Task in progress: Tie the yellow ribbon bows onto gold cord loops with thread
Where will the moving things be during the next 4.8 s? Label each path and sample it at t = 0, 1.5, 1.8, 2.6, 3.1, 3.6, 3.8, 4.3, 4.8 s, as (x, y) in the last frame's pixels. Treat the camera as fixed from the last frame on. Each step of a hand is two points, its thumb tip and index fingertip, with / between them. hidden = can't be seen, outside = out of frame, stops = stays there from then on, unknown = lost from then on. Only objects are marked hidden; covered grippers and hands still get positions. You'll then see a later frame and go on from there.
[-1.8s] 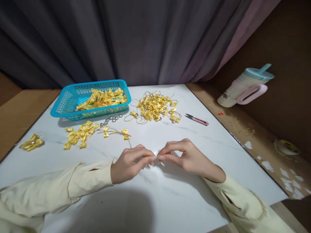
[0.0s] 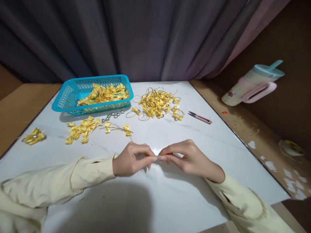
thin gold cord: (157, 159) (141, 151) stops
left hand: (156, 158)/(155, 164) (140, 152)/(142, 156) stops
right hand: (162, 156)/(159, 160) (149, 149)/(143, 153) (148, 149)/(143, 153) (150, 148)/(143, 152) (149, 150)/(143, 153) stops

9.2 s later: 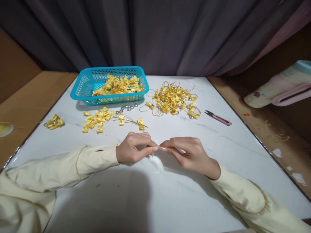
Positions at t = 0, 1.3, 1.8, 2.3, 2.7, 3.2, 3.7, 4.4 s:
thin gold cord: (159, 148) (157, 148) (158, 152) (159, 146) (157, 151) (153, 158) (149, 167) (150, 163)
left hand: (157, 148)/(161, 153) (161, 149)/(155, 152) (156, 146)/(152, 154) (161, 147)/(156, 152) (164, 149)/(156, 154) (166, 163)/(158, 156) (165, 158)/(158, 163) (160, 151)/(156, 159)
right hand: (167, 147)/(162, 151) (177, 143)/(159, 143) (165, 146)/(158, 146) (164, 146)/(159, 148) (164, 149)/(161, 152) (163, 151)/(164, 158) (165, 154)/(167, 164) (166, 152)/(163, 157)

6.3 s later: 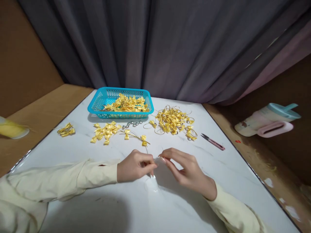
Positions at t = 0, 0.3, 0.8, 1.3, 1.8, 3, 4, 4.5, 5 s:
small silver bead: (152, 176) (155, 168) (155, 166) (152, 169) hidden hidden hidden hidden hidden
left hand: (156, 165)/(153, 174) (151, 165)/(149, 173) (152, 166)/(150, 174) (153, 173)/(148, 182) (152, 174)/(148, 182) (154, 176)/(150, 182) stops
right hand: (166, 159)/(160, 161) (158, 159)/(155, 162) (159, 160)/(158, 160) (154, 168)/(155, 174) (157, 164)/(153, 164) (155, 174)/(154, 177) (153, 171)/(155, 179) stops

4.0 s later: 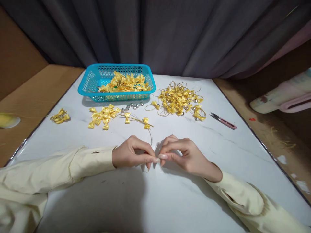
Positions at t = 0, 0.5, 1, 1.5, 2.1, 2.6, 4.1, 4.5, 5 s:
right hand: (159, 155)/(160, 163) (159, 154)/(160, 161) (159, 155)/(160, 162) (159, 156)/(160, 162) (159, 155)/(161, 163) (158, 154)/(160, 161) (159, 154)/(161, 161) (165, 145)/(163, 144) (163, 153)/(161, 158)

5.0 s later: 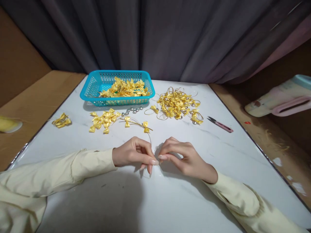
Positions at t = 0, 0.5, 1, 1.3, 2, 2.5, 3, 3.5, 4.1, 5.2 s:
right hand: (162, 156)/(160, 161) (159, 160)/(158, 165) stops

